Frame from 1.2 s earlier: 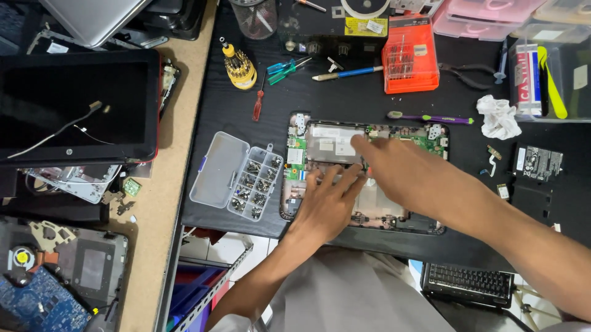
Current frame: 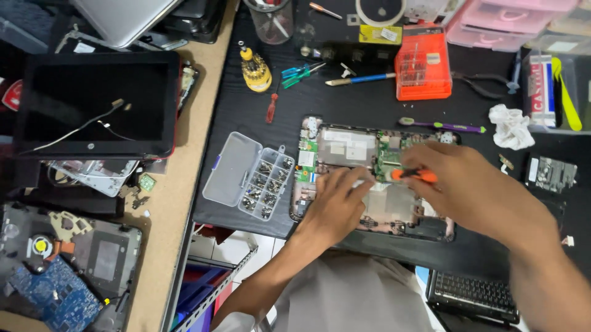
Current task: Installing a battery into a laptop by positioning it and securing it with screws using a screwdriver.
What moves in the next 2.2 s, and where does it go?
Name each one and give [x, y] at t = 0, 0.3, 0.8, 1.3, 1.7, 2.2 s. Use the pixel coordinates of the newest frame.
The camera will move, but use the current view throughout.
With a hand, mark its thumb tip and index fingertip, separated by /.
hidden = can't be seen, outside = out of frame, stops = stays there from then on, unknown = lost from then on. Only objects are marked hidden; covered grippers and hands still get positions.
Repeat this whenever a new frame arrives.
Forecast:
orange and black screwdriver: [415, 174] [426, 209] [398, 208] [429, 195] [358, 180] [340, 157]
left hand: [354, 198]/[371, 189] [367, 207]/[370, 183] [270, 189]/[268, 179] [272, 195]/[272, 185] [278, 202]/[262, 188] [290, 193]/[271, 176]
right hand: [406, 184]/[401, 166] [414, 219]/[414, 201] [391, 217]/[392, 199] [412, 198]/[417, 187] [356, 181]/[389, 162] [343, 168]/[373, 149]

